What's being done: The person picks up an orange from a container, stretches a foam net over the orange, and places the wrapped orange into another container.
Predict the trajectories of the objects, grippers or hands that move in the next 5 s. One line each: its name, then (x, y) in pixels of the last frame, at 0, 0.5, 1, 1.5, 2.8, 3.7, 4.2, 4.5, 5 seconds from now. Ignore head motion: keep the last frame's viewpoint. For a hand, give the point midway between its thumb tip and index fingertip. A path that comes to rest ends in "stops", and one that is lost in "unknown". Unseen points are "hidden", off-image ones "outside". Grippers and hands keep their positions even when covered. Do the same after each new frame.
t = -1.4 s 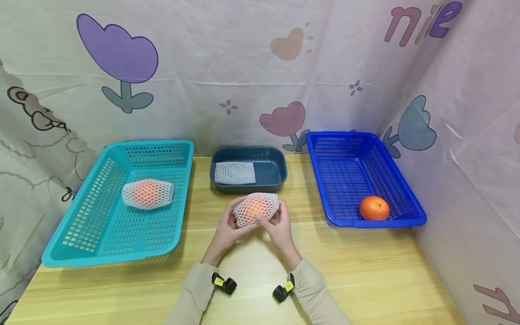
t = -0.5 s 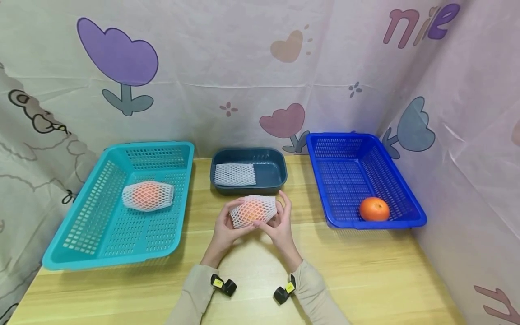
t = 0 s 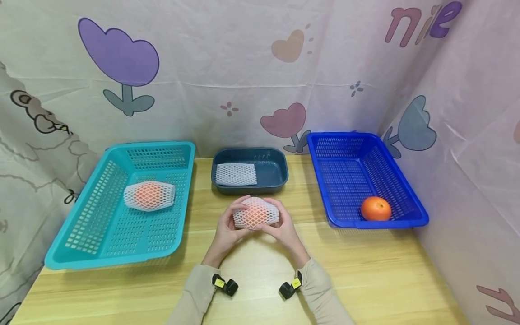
orange in white foam net: (255, 213) (257, 209) (257, 211) (255, 211) (256, 197) stops
left hand: (245, 221) (241, 212) (241, 215) (241, 210) (243, 205) (245, 195) (244, 200) (245, 204) (245, 199)
right hand: (256, 213) (260, 212) (258, 214) (256, 217) (261, 191) (261, 198) (267, 190) (262, 195) (261, 196)

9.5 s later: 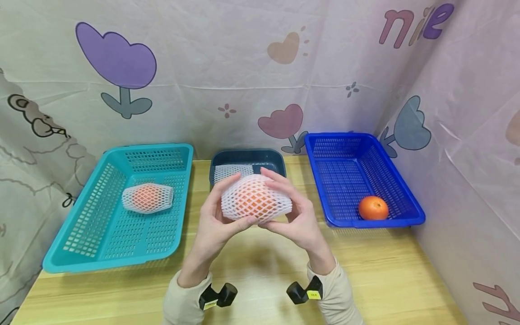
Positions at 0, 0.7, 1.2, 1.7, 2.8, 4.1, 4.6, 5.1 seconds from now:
left hand: (242, 197) (242, 207) (243, 207) (244, 198) (246, 209) (245, 205) (246, 213) (246, 211)
right hand: (257, 206) (265, 192) (261, 195) (262, 200) (262, 197) (262, 208) (264, 197) (265, 201)

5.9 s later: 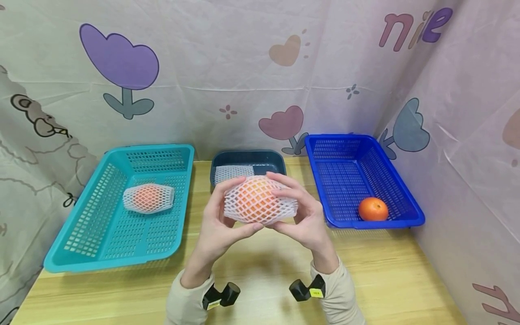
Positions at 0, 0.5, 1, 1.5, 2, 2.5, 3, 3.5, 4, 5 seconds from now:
orange in white foam net: (258, 200) (257, 202) (257, 204) (257, 198) (257, 194) (254, 195) (255, 192) (250, 193) (253, 191) (256, 187)
left hand: (247, 203) (246, 209) (246, 209) (237, 200) (244, 198) (239, 199) (239, 198) (232, 193) (229, 190) (228, 181)
right hand: (265, 210) (269, 212) (263, 202) (266, 197) (268, 195) (264, 201) (264, 200) (274, 193) (268, 197) (272, 185)

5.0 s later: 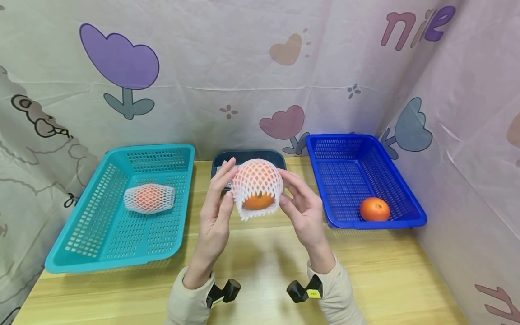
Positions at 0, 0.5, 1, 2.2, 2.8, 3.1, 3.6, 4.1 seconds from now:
orange in white foam net: (257, 188) (257, 187) (255, 187) (252, 187) (251, 189) (254, 195) (253, 212) (206, 207)
left hand: (228, 182) (233, 181) (245, 191) (244, 195) (244, 196) (247, 200) (246, 218) (191, 208)
right hand: (273, 185) (273, 183) (272, 184) (270, 189) (271, 188) (275, 182) (247, 208) (206, 207)

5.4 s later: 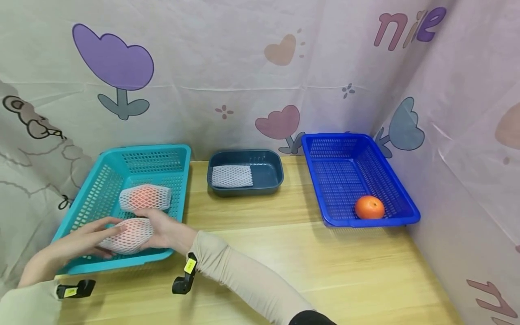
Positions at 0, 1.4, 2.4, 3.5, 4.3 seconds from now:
bare orange: (370, 208) (370, 208) (370, 208) (368, 206) (368, 186)
left hand: (112, 226) (147, 185) (342, 174) (365, 210) (366, 184)
right hand: (119, 217) (165, 189) (341, 159) (371, 207) (366, 187)

